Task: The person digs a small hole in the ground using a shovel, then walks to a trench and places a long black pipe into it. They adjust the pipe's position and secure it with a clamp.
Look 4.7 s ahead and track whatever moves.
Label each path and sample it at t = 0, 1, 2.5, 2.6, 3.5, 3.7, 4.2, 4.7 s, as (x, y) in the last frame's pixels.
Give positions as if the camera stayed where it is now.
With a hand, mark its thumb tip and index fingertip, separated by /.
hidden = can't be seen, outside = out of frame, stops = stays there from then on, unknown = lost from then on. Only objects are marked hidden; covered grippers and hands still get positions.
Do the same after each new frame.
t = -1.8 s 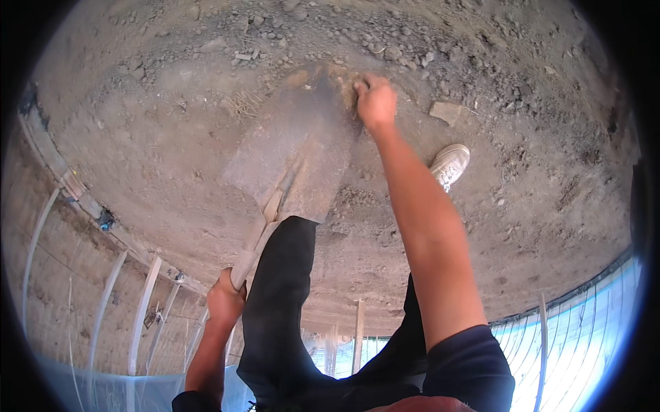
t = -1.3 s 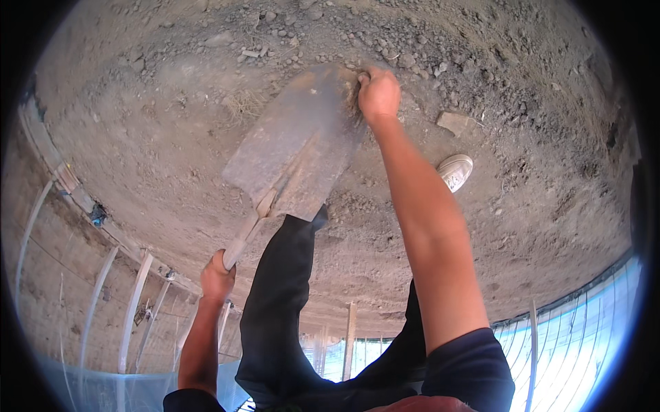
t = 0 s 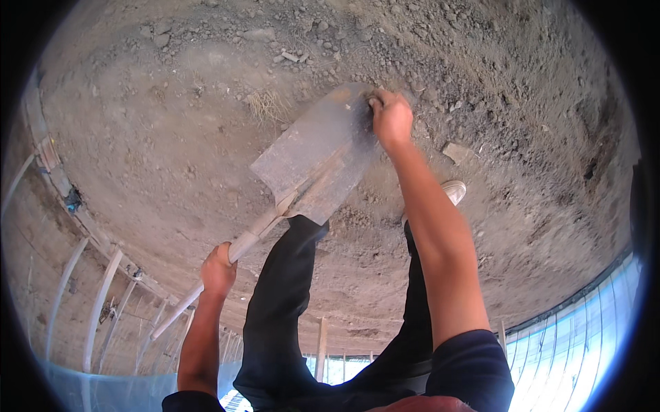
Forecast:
shovel with wooden handle: (275, 214) (290, 220) (289, 220) (287, 225) (216, 328) (202, 326) (214, 310) (179, 314)
small scraping stone: (372, 100) (333, 102) (437, 163) (437, 163) hidden hidden hidden hidden
left hand: (233, 260)/(229, 246) (251, 268)/(246, 255) (256, 286)/(245, 273) (255, 291)/(244, 278) (255, 359)/(249, 346) (241, 354)/(237, 340) (250, 334)/(252, 331) (195, 326)/(205, 331)
right hand: (375, 98)/(378, 91) (334, 100)/(333, 93) (435, 162)/(443, 144) (446, 175)/(455, 157) (578, 367)/(588, 356) (563, 397)/(579, 376) unknown

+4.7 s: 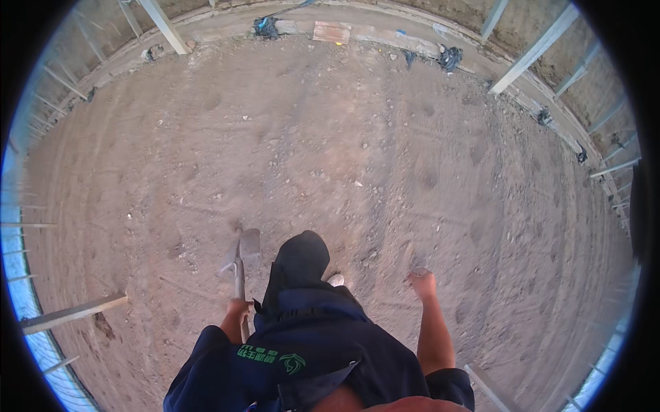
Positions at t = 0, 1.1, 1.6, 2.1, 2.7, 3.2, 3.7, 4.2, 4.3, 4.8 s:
shovel with wooden handle: (239, 276) (290, 138) (301, 104) (315, 68) (327, 40) (334, 22) (338, 12) (343, 6) (344, 3) outside
left hand: (255, 302)/(249, 306) (303, 143)/(290, 148) (312, 103)/(301, 105) (326, 60)/(316, 64) (346, 28)/(338, 33) (347, 12)/(341, 14) (350, 2)/(343, 5) outside outside outside
right hand: (411, 276)/(412, 279) (434, 131)/(435, 134) (425, 94)/(428, 98) (421, 56)/(422, 60) (417, 23)/(418, 25) outside/(412, 2) outside outside outside outside

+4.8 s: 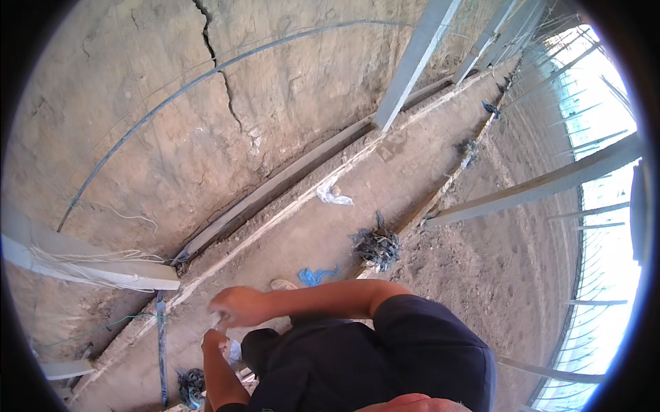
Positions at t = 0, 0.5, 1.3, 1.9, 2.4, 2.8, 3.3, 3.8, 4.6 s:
shovel with wooden handle: (221, 325) (195, 331) (151, 296) (157, 299) (161, 275) (162, 263) stops
left hand: (229, 338)/(226, 342) (224, 291)/(222, 288) (236, 362)/(236, 363) (250, 374)/(251, 373) (247, 372)/(250, 371) (251, 374)/(253, 372) (242, 372)/(245, 372) (219, 376)/(223, 377) (220, 388)/(226, 388)
right hand: (228, 330)/(214, 314) (170, 396)/(132, 368) (128, 274)/(129, 264) (137, 267)/(133, 261) (131, 220)/(130, 209) (159, 214)/(158, 203) (254, 261)/(254, 259) (284, 284)/(288, 279) (261, 296)/(266, 295)

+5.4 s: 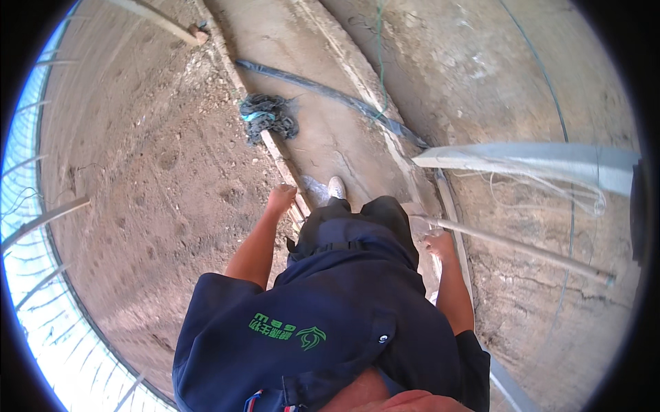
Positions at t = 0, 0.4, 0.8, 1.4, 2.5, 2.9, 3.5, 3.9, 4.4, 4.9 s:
flat black hose: (338, 97) (338, 97) (338, 97) (338, 97) (338, 97) (338, 97) (306, 101) (301, 84) (321, 73) (346, 92)
left hand: (293, 189)/(291, 193) (276, 186)/(276, 192) (263, 151)/(263, 157) (232, 106)/(234, 110) (243, 96)/(242, 101) (276, 103)/(274, 105) (267, 101)/(267, 96) (289, 106)/(286, 105) (359, 113)/(359, 131) (358, 103)/(364, 106)
right hand: (423, 236)/(426, 235) (418, 182)/(420, 181) (407, 112)/(409, 110) (397, 30)/(410, 31) (370, 68)/(375, 71) (354, 98)/(362, 98) (361, 120)/(366, 116) (361, 115)/(365, 116) (383, 114)/(389, 115) (392, 122)/(395, 120)

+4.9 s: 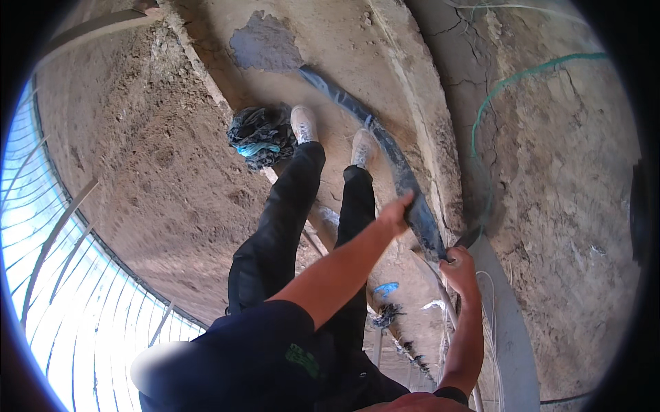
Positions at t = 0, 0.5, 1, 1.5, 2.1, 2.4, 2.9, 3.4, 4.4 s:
flat black hose: (397, 165) (403, 151) (415, 85) (472, 70) (514, 84) (513, 56) (487, 34) (472, 76) (517, 120)
left hand: (410, 188)/(418, 192) (374, 121)/(391, 119) (362, 8)/(394, 12) unknown
right hand: (442, 262)/(447, 258) (469, 218)/(474, 214) (500, 198)/(502, 196) (485, 215)/(489, 209) (390, 296)/(389, 289) (386, 290)/(383, 284) (416, 290)/(412, 284) (492, 243)/(485, 235) (474, 269)/(466, 262)

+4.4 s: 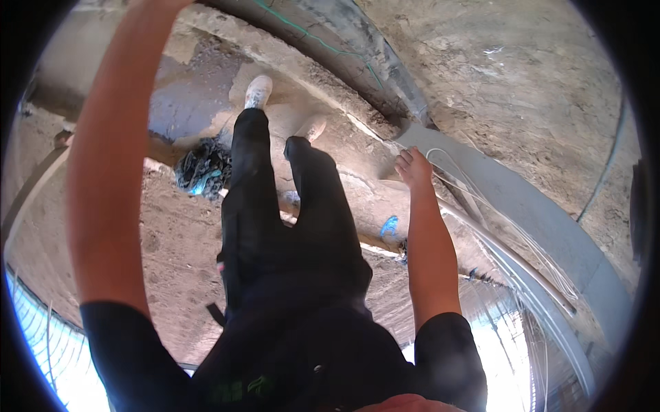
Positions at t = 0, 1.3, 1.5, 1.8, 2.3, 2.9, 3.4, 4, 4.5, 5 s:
flat black hose: (345, 23) (299, 25) (337, 27) (332, 29) (331, 38) (292, 24) outside (277, 26) (308, 19) outside
right hand: (415, 150)/(407, 150) (411, 88)/(401, 84) (406, 89)/(398, 85) (407, 88)/(399, 84) (405, 97)/(395, 91) (398, 109)/(384, 117) outside (280, 14)/(282, 12) outside/(311, 5) outside

